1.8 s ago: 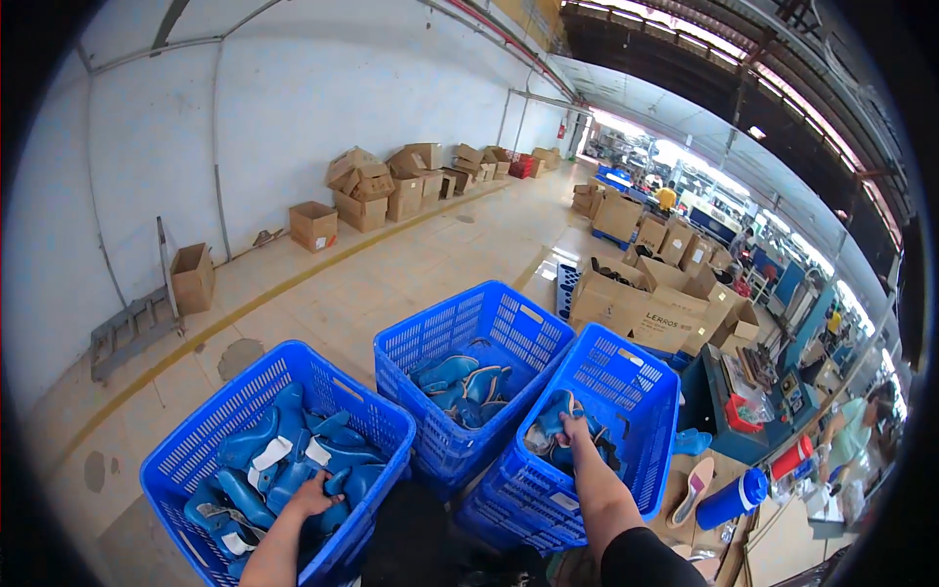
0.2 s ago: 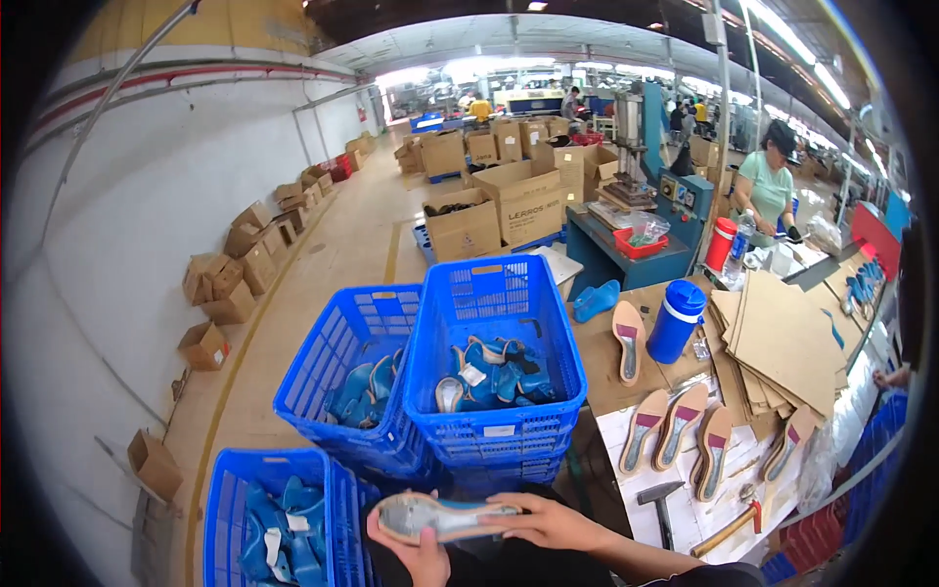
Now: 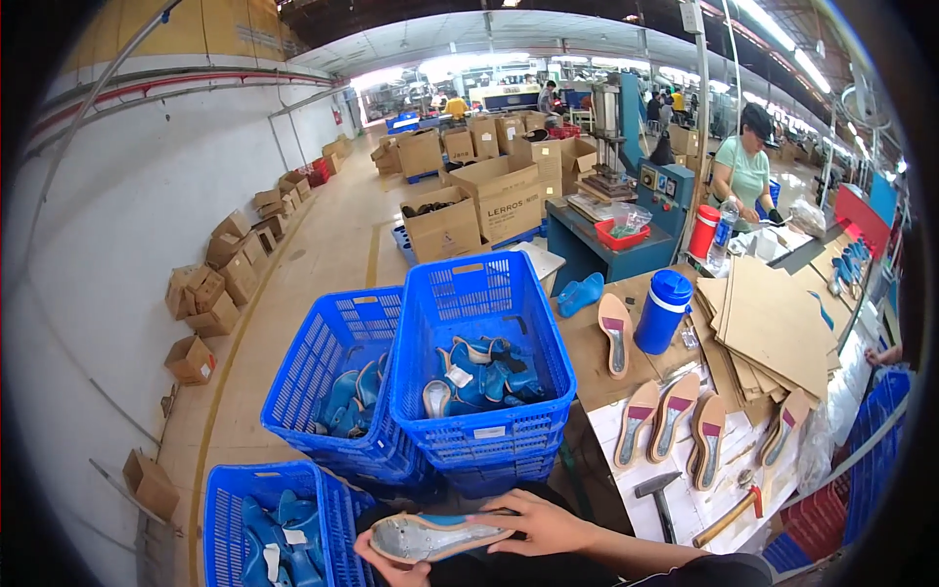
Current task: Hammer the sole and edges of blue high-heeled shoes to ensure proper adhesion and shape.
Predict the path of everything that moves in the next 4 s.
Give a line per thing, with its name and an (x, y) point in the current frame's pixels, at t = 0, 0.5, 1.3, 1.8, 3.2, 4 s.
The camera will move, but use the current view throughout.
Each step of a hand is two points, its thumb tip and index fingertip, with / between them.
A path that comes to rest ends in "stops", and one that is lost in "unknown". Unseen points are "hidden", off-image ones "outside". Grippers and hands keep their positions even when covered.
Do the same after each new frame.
blue shoe last with grey strap: (445, 525) (423, 541) (457, 545) (459, 543) (455, 548) (442, 536)
tan shoe sole: (437, 537) (426, 537) (438, 478) (695, 406) (702, 438) (702, 438)
tan shoe sole: hidden hidden hidden hidden (617, 425) (445, 551)
left hand: (427, 560)/(366, 530) (443, 563)/(436, 526) (397, 534)/(338, 513) (420, 521)/(411, 512) (362, 542)/(393, 526) (410, 559)/(399, 543)
right hand: (492, 548)/(469, 521) (453, 559)/(432, 508) (484, 469)/(469, 471) (696, 422)/(686, 422) (625, 445)/(614, 438) (502, 543)/(470, 513)

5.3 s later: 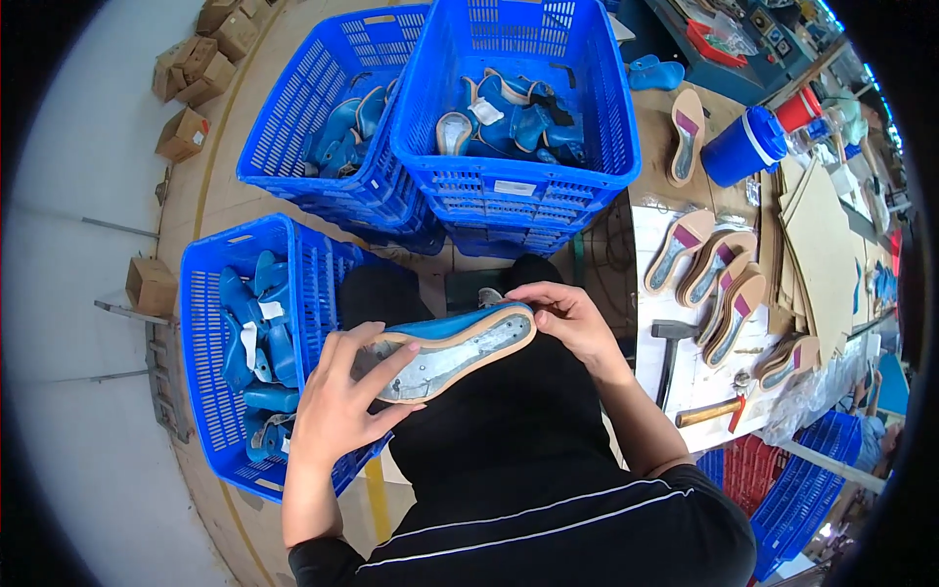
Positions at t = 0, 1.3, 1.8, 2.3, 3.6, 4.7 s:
tan shoe sole: (448, 355) (450, 359) (451, 359) (450, 360) (464, 354) (466, 350)
black-handled hammer: (672, 342) (672, 342) (672, 342) (672, 342) (672, 342) (608, 331)
left hand: (417, 407)/(416, 352) (418, 409)/(421, 370) (416, 411)/(422, 371) (407, 412)/(422, 376) (444, 391)/(469, 372) (443, 385)/(469, 361)
right hand: (531, 317)/(510, 294) (530, 352)/(505, 303) (527, 347)/(505, 303) (526, 350)/(505, 298) (608, 308)/(602, 297) (603, 374)/(609, 363)

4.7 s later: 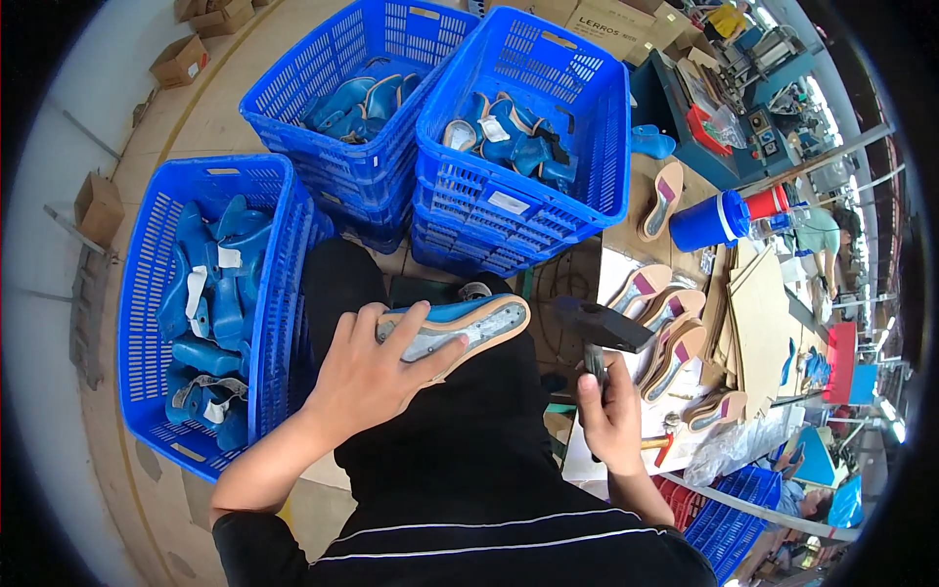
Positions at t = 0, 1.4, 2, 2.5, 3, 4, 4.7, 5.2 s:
blue shoe last with grey strap: (452, 311) (465, 314) (464, 313) (465, 315) (465, 314) (444, 312) (407, 292) (466, 231)
tan shoe sole: (458, 333) (465, 333) (463, 331) (465, 333) (464, 332) (436, 337) (318, 225) (407, 226)
black-handled hammer: (599, 335) (587, 340) (614, 301) (594, 336) (602, 347) (601, 381) stops
left hand: (422, 367)/(463, 343) (430, 365)/(468, 344) (436, 366)/(471, 340) (430, 363)/(466, 341) (428, 360)/(466, 337) (364, 337)/(364, 301) (321, 242)/(329, 222) (342, 292)/(322, 253)
right hand: (582, 377)/(583, 370) (580, 376)/(584, 363) (603, 342)/(606, 344) (585, 372)/(586, 358) (589, 372)/(583, 370) (501, 355)/(517, 304) (465, 401)/(469, 313) (503, 270)/(501, 221)

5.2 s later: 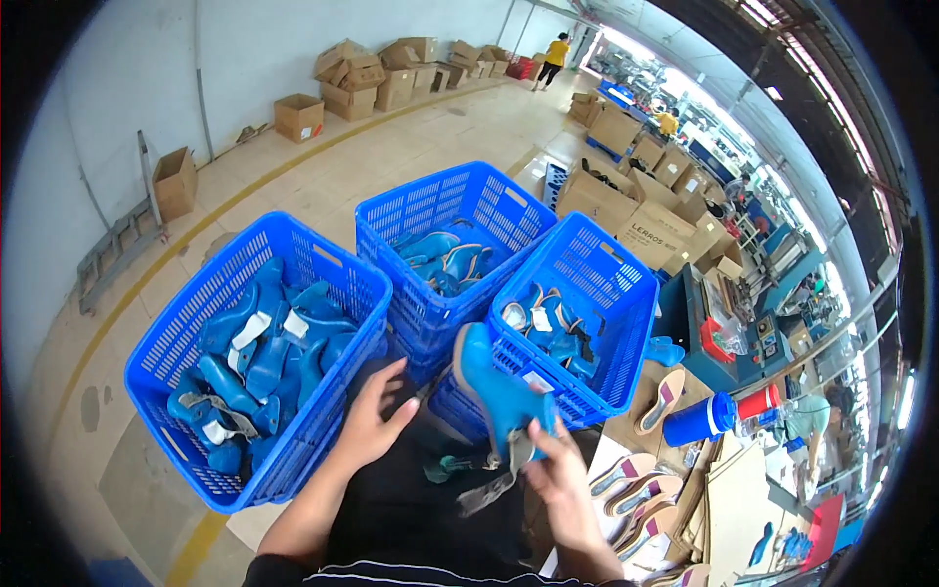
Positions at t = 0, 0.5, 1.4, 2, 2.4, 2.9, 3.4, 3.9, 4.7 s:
blue shoe last with grey strap: (502, 393) (546, 307) (535, 299) stops
tan shoe sole: (464, 374) hidden hidden hidden (555, 299) stops
blue shoe last with white tag: hidden hidden hidden (231, 393) (237, 355) (429, 444) (440, 461) (435, 458) (453, 443)
left hand: (410, 401)/(404, 368) (293, 381)/(280, 358) (243, 336)/(220, 314) (233, 349)/(220, 328) (250, 381)/(244, 345) (467, 471)/(459, 441) (479, 480)/(474, 451) (469, 480)/(463, 456) (440, 467)/(444, 413)
right hand: (533, 421)/(537, 390) (557, 332)/(563, 345) (543, 336)/(547, 351) (543, 338)/(544, 353) (543, 335)/(547, 351) (538, 337)/(541, 354) (538, 335)/(538, 355) (532, 336)/(530, 353) (591, 457)/(602, 453)

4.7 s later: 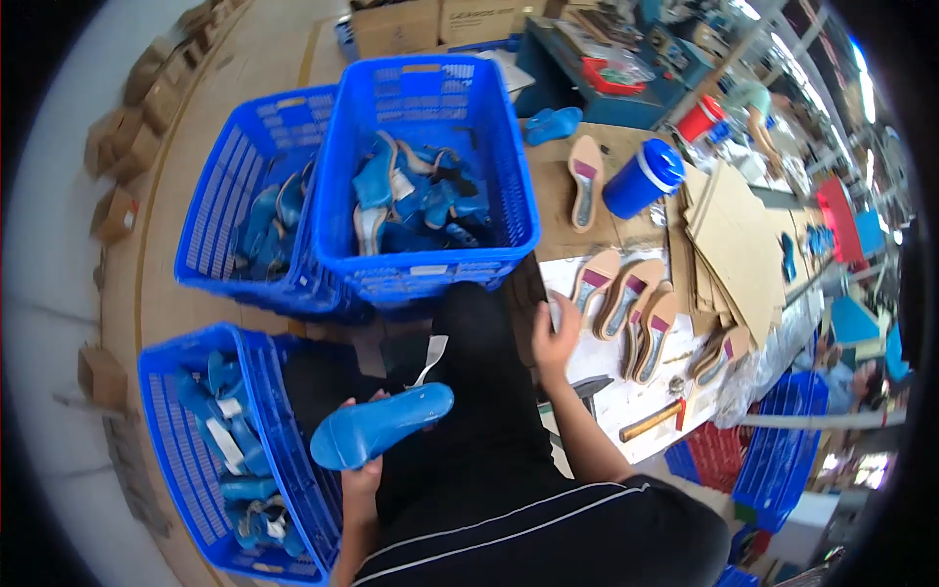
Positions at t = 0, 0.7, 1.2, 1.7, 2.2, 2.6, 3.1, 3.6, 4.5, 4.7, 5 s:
blue shoe last with white tag: (379, 426) (375, 407) (351, 412) (344, 425) (390, 419) (389, 417) (399, 437) stops
tan shoe sole: (591, 282) (591, 288) (463, 373) (386, 416) (378, 430) (380, 427) stops
left hand: (379, 465)/(354, 399) (298, 413)/(318, 378) (286, 423)/(304, 383) (346, 448)/(330, 411) (342, 464)/(334, 424) (377, 482)/(380, 434) (378, 481)/(381, 436) (376, 484)/(377, 441) stops
right hand: (542, 307)/(551, 293) (588, 323)/(595, 312) (563, 323)/(536, 319) (475, 358)/(461, 361) (454, 420)/(435, 378) (449, 424)/(428, 381) (457, 389)/(436, 377) (453, 392)/(436, 381) (453, 390)/(435, 384) (455, 390)/(435, 383) (458, 415)/(427, 382)

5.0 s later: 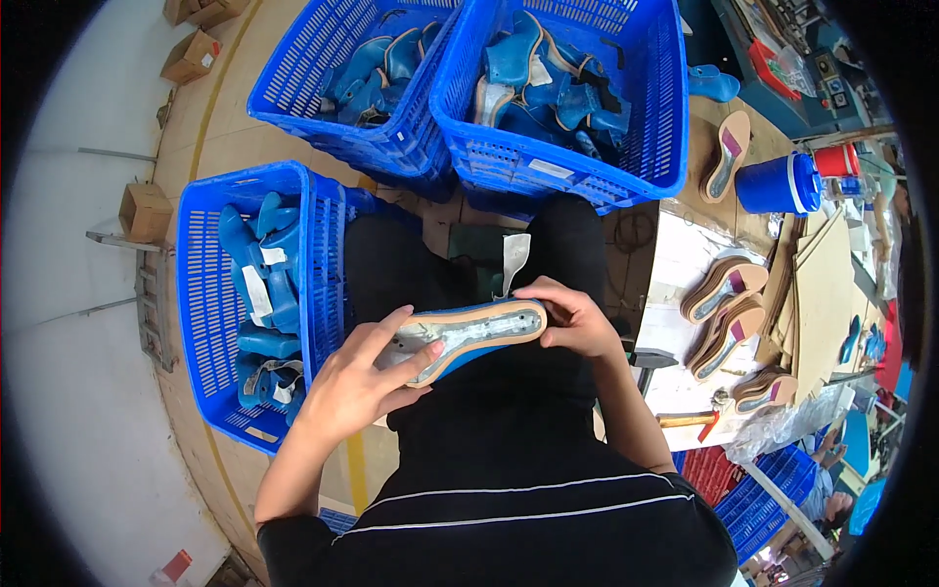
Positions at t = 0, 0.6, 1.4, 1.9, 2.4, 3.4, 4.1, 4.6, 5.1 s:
blue shoe last with white tag: (462, 354) (461, 354) (459, 355) (460, 357) (466, 356) (474, 352) (472, 353) (488, 353) (491, 355)
tan shoe sole: (459, 335) (457, 335) (457, 335) (459, 336) (461, 339) (468, 341) (470, 333) (481, 335) (481, 340)
left hand: (420, 389)/(447, 354) (420, 390)/(446, 353) (412, 389)/(446, 349) (409, 392)/(443, 352) (412, 396)/(443, 354) (455, 385)/(468, 357) (439, 377)/(469, 352) (455, 386)/(475, 357) (464, 389)/(481, 361)
right hand: (539, 344)/(515, 294) (525, 350)/(514, 297) (551, 315)/(517, 276) (551, 318)/(518, 275) (514, 357)/(504, 298) (545, 314)/(516, 301) (609, 287)/(589, 273) (635, 375)/(649, 381) (627, 356)/(629, 359)

